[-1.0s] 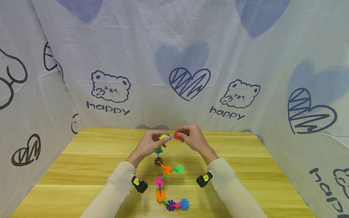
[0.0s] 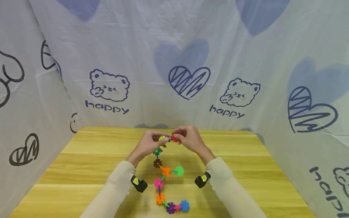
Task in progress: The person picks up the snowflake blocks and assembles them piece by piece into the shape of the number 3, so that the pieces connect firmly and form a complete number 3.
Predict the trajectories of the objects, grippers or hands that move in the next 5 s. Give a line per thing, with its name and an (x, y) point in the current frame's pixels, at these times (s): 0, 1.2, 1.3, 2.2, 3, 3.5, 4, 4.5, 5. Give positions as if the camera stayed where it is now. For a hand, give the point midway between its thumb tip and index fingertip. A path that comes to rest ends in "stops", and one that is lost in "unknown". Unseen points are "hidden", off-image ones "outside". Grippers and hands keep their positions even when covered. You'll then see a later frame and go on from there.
red snowflake block: (174, 138) (170, 138) (170, 138) (170, 137) (168, 133) stops
blue snowflake block: hidden (195, 147) (194, 147) (192, 149) (192, 145) (188, 136) (183, 134) (180, 134) (177, 135)
right hand: (172, 133) (191, 145) (190, 146) (189, 146) (189, 142) (185, 134) (181, 132) (178, 132) (176, 135)

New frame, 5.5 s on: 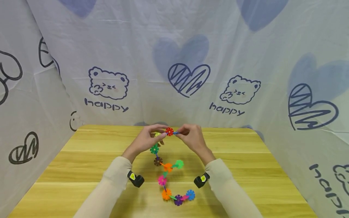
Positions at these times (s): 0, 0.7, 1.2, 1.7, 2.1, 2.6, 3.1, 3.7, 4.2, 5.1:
red snowflake block: (170, 131) (169, 134) (168, 135) (167, 134) (165, 134) stops
blue snowflake block: (176, 133) (175, 134) (174, 136) (173, 136) (172, 136) stops
left hand: (167, 130) (166, 132) (166, 134) (165, 133) (163, 133) stops
right hand: (174, 133) (173, 134) (172, 135) (171, 135) (174, 134) (187, 135) (189, 139) (187, 141) (187, 143) (188, 144)

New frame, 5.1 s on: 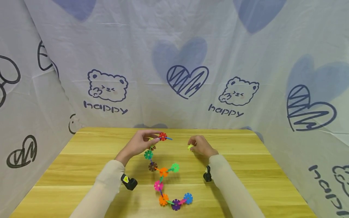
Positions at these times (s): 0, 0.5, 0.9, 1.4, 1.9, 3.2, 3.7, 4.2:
yellow snowflake block: (190, 147) (189, 146) (185, 143) (181, 142) (177, 141) stops
right hand: (187, 146) (186, 144) (183, 141) (179, 139) (175, 139) stops

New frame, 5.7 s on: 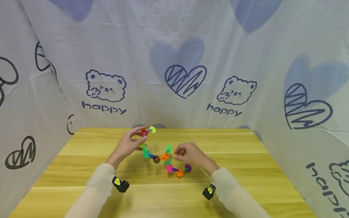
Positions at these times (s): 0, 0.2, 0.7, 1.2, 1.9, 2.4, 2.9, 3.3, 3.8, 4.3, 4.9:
multicolored snowflake block assembly: (165, 157) (163, 158) (161, 159) (164, 149) (167, 147) (167, 151) (168, 154) (169, 156) (174, 160) stops
red snowflake block: (144, 133) (142, 134) (140, 140) (139, 141) (141, 149) (137, 146) (143, 141) (150, 139) (161, 143) stops
blue snowflake block: (149, 131) (147, 132) (144, 138) (143, 137) (142, 153) (137, 151) (145, 149) (151, 147) (157, 145) stops
yellow snowflake block: (153, 130) (150, 130) (147, 136) (146, 138) (145, 156) (138, 157) (143, 153) (146, 150) (155, 148) stops
left hand: (147, 131) (145, 133) (142, 140) (141, 142) (141, 141) (142, 136) (148, 138) (153, 137) (157, 141) (156, 146) (156, 145)
right hand: (173, 154) (172, 162) (171, 166) (175, 153) (176, 143) (177, 148) (177, 153) (177, 158) (179, 164) (176, 171) (175, 180)

